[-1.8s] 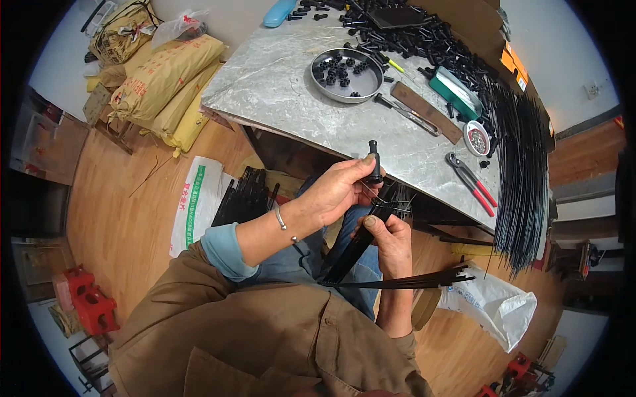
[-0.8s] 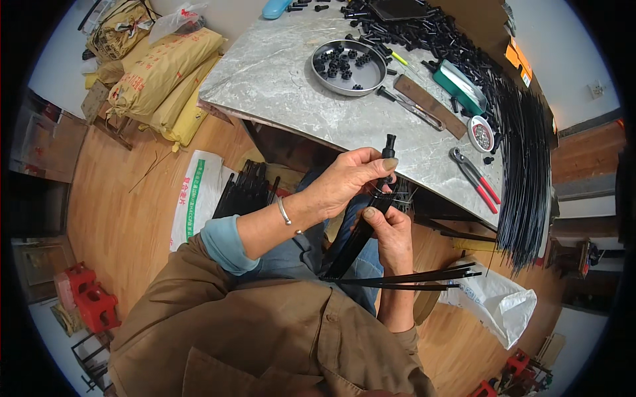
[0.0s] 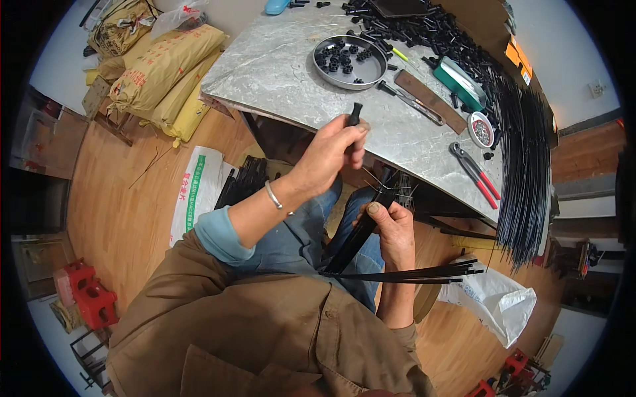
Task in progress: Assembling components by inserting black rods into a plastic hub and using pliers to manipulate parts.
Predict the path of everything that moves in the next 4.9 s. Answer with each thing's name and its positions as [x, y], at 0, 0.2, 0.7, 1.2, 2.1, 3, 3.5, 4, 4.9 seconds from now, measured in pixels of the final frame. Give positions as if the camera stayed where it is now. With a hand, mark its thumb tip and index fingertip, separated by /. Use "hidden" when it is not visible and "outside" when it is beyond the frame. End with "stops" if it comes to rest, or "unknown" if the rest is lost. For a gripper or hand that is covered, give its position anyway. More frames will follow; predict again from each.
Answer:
black plastic hub: [353, 121] [356, 155] [362, 174] [361, 149] [368, 150] [383, 145] [384, 159] [388, 163] [366, 152]
left hand: [362, 126]/[368, 130] [373, 166]/[371, 169] [378, 186]/[367, 183] [359, 139]/[376, 155] [365, 141]/[384, 152] [383, 141]/[392, 147] [390, 161]/[391, 162] [393, 166]/[396, 166] [373, 146]/[380, 156]

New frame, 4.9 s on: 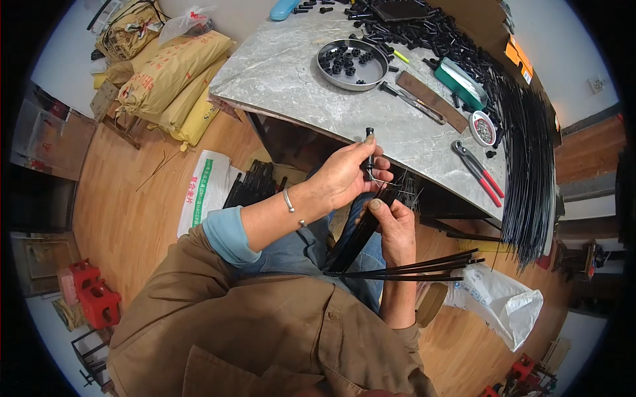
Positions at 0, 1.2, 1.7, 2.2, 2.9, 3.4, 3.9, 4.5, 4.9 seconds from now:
black plastic hub: [369, 149] [395, 104] stops
left hand: [375, 144]/[383, 154] [381, 119]/[387, 110] [385, 152]/[398, 146] [387, 159]/[397, 155] [389, 163]/[397, 159] [389, 161]/[398, 158] [390, 167]/[396, 163] [392, 172]/[398, 167] [391, 173]/[397, 167]

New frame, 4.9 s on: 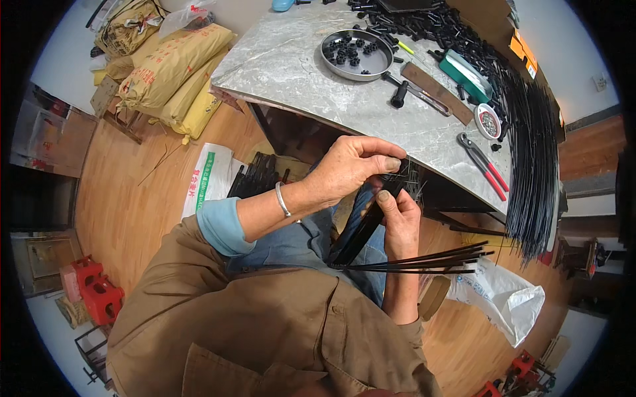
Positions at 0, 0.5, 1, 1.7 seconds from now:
thin metal wire: [397, 175] [401, 177] [401, 177] [410, 182]
left hand: [397, 165]/[403, 159] [389, 166]/[391, 159] [386, 185]/[388, 172] [389, 186]/[394, 176]

